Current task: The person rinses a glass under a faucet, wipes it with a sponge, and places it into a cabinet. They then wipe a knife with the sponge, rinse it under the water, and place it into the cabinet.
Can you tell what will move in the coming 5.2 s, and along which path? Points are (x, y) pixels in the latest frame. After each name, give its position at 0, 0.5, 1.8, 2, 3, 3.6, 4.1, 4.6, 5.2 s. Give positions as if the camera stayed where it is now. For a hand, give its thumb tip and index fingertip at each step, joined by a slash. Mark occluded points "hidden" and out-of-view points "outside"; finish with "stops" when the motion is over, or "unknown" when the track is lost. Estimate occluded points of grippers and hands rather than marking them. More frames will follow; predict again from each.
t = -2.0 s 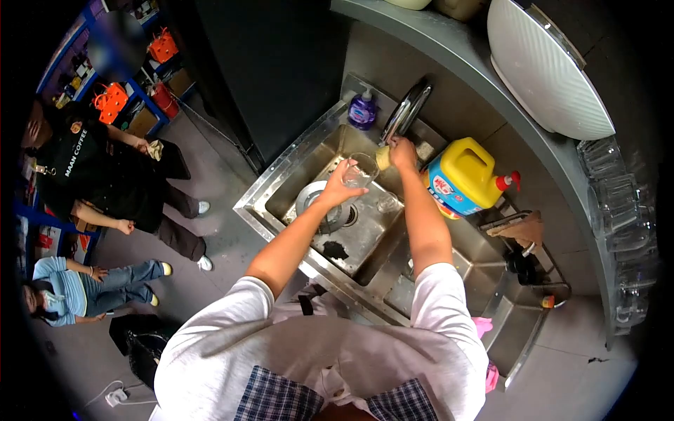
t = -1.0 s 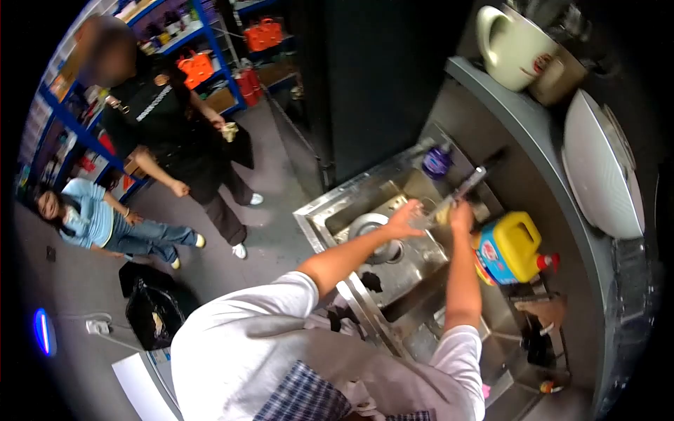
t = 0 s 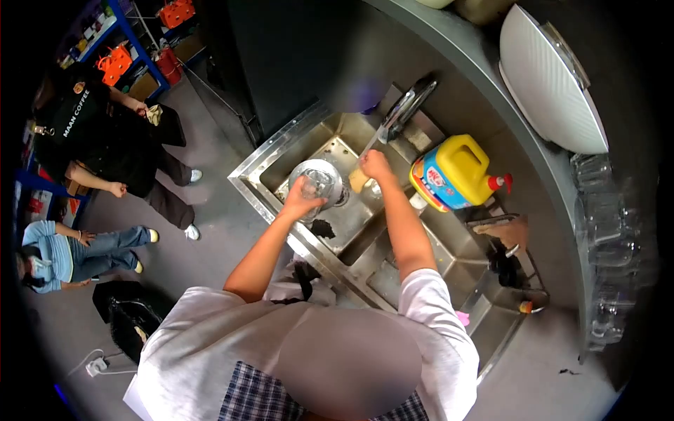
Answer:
clear drinking glass: (315, 186) (356, 165) (352, 174) (359, 169) (374, 171) (379, 192) (378, 188) (341, 191) (324, 197)
yellow sponge: (359, 179) (392, 229) stops
left hand: (324, 200)/(311, 177) (360, 186)/(353, 158) (339, 163)/(344, 165) (347, 162)/(350, 163) (325, 165)/(326, 166) (387, 126)/(385, 128) (355, 166)/(361, 151) (351, 194)/(343, 172) (305, 173)/(331, 179)
right hand: (364, 159)/(364, 157) (391, 235)/(400, 232) (349, 184)/(360, 173) (380, 170)/(372, 171) (396, 172)/(389, 174) (393, 201)/(384, 200) (389, 198)/(377, 194) (381, 198)/(377, 204) (357, 202)/(362, 188)

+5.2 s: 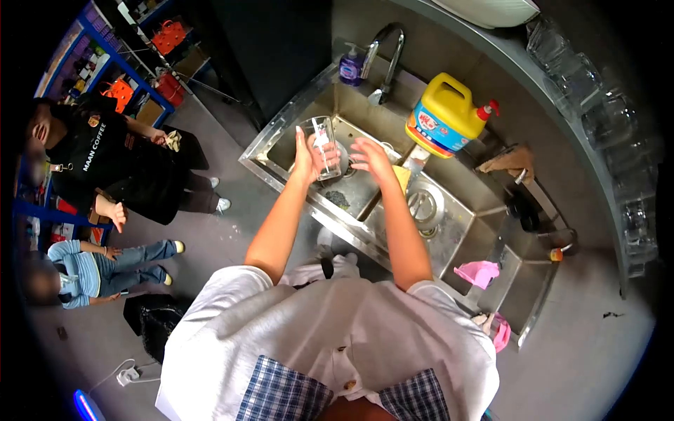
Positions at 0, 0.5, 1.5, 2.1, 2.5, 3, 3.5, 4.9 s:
clear drinking glass: (321, 147) (345, 178) (350, 111) (352, 106) (348, 104) stops
left hand: (300, 126)/(325, 132) (346, 149)/(351, 164) (357, 129)/(346, 102) (358, 120)/(346, 94) (356, 119)/(344, 93) (357, 117)/(346, 91) (361, 120)/(350, 93) (358, 116)/(347, 89)
right hand: (352, 148)/(357, 138) (350, 144)/(353, 156) (375, 90)/(377, 92) (374, 91)/(376, 94) (376, 90)/(376, 91) (376, 95)/(377, 90) (383, 96)/(384, 91) (377, 91)/(378, 94)

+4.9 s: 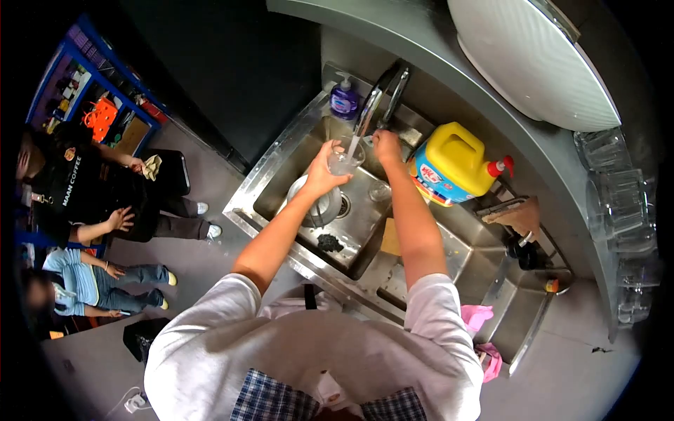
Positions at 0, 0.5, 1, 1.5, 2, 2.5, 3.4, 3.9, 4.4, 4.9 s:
clear drinking glass: (344, 156) (342, 157) (341, 158) (345, 158) (345, 158) (333, 162) (352, 219) (341, 207) (355, 228) (360, 232)
left hand: (351, 177)/(339, 141) (348, 177)/(336, 141) (348, 179)/(337, 145) (352, 179)/(340, 144) (352, 178)/(339, 148) (343, 180)/(328, 149) (338, 212)/(343, 210) (288, 197)/(290, 193) (322, 206)/(320, 207) (374, 250)/(361, 200)
right hand: (373, 135)/(374, 137) (380, 130)/(379, 131) (379, 133)/(380, 133) (381, 132)/(381, 132) (373, 138)/(374, 140) (380, 140)/(384, 137) (363, 216)/(352, 217) (352, 199)/(342, 197) (347, 225)/(344, 221) (364, 223)/(351, 224)

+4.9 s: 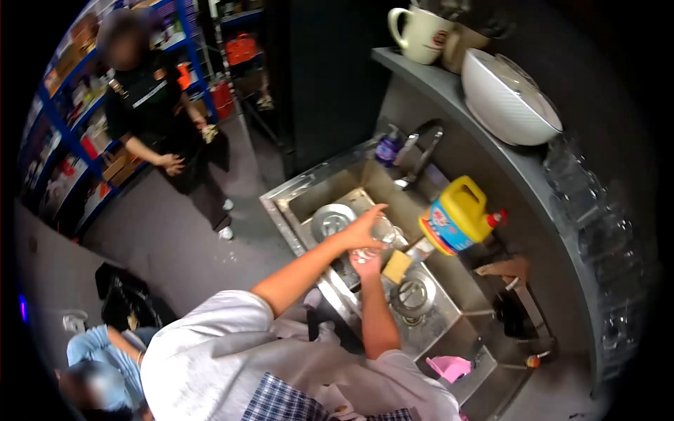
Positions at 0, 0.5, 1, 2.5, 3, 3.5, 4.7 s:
clear drinking glass: (374, 240) (367, 213) (371, 202) (377, 188) (372, 203) (377, 224) (371, 215)
left hand: (383, 249)/(384, 208) (372, 231)/(365, 203) (375, 218)/(370, 192) (383, 202)/(376, 178) (380, 212)/(374, 185) (383, 230)/(377, 201) (377, 217)/(378, 188)
right hand: (377, 240)/(367, 237) (391, 200)/(396, 200) (408, 181)/(408, 180) (407, 183)/(411, 180) (381, 213)/(369, 211) (381, 225)/(370, 217) (382, 213)/(372, 205)

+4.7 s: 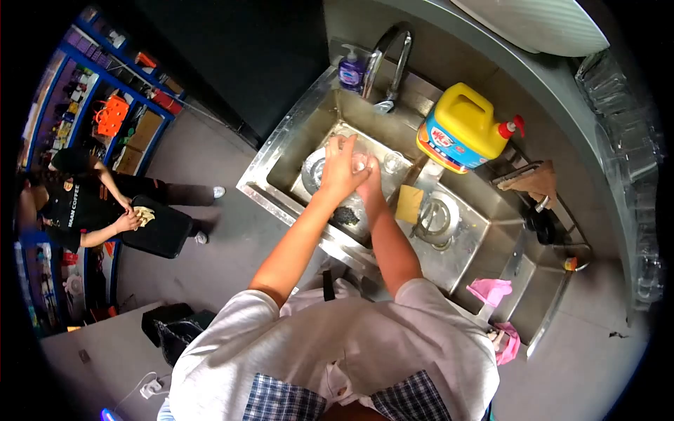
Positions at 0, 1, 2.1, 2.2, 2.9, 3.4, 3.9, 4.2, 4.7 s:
clear drinking glass: (358, 164) (369, 155) (350, 128) (352, 129) (353, 141) (354, 142) (369, 168) (378, 190) (397, 210)
left hand: (364, 169)/(354, 135) (358, 155)/(344, 147) (358, 134)/(349, 123) (358, 132)/(350, 124) (359, 159)/(346, 132) (355, 134)/(356, 138) (377, 191)/(357, 149) (385, 217)/(365, 175) (367, 231)/(343, 183)
right hand: (371, 152)/(356, 148) (382, 143)/(396, 138) (384, 106)/(387, 107) (383, 106)/(386, 108) (383, 107)/(386, 109) (386, 105)/(392, 107) (356, 165)/(367, 147) (361, 190)/(371, 172) (399, 192)/(408, 169)

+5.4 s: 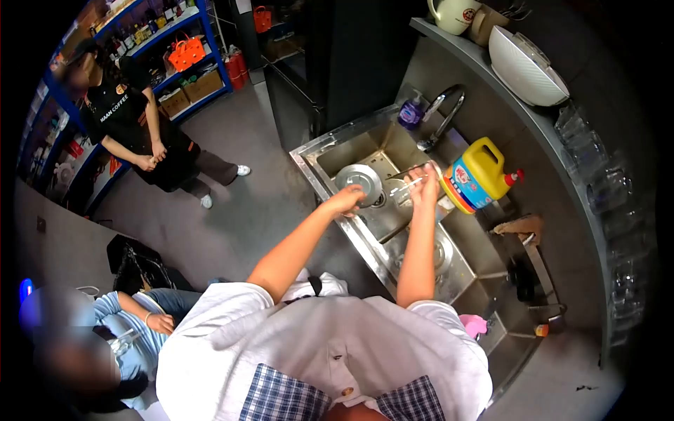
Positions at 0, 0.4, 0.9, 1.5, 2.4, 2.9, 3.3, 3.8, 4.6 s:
clear drinking glass: (412, 183) (414, 198) (410, 196) (399, 188) (395, 186) (375, 170) (297, 81) (279, 0) outside
black-framed glass cabinet door: (279, 42) (279, 42) (279, 42) (274, 12) (262, 22) (215, 29) (190, 9) stops
left hand: (365, 197)/(361, 188) (372, 198)/(369, 187) (345, 159)/(345, 156) (320, 99)/(313, 87) (281, 109)/(273, 96) (233, 128)/(222, 111) (258, 150)/(257, 136) (288, 21)/(277, 2) (279, 56)/(280, 45)
right hand: (421, 165)/(425, 162) (421, 177)/(425, 176) (419, 181)/(425, 178) (411, 173)/(419, 175) (410, 174)/(410, 177) (380, 154)/(390, 152) (287, 82)/(302, 72) (264, 2)/outside outside

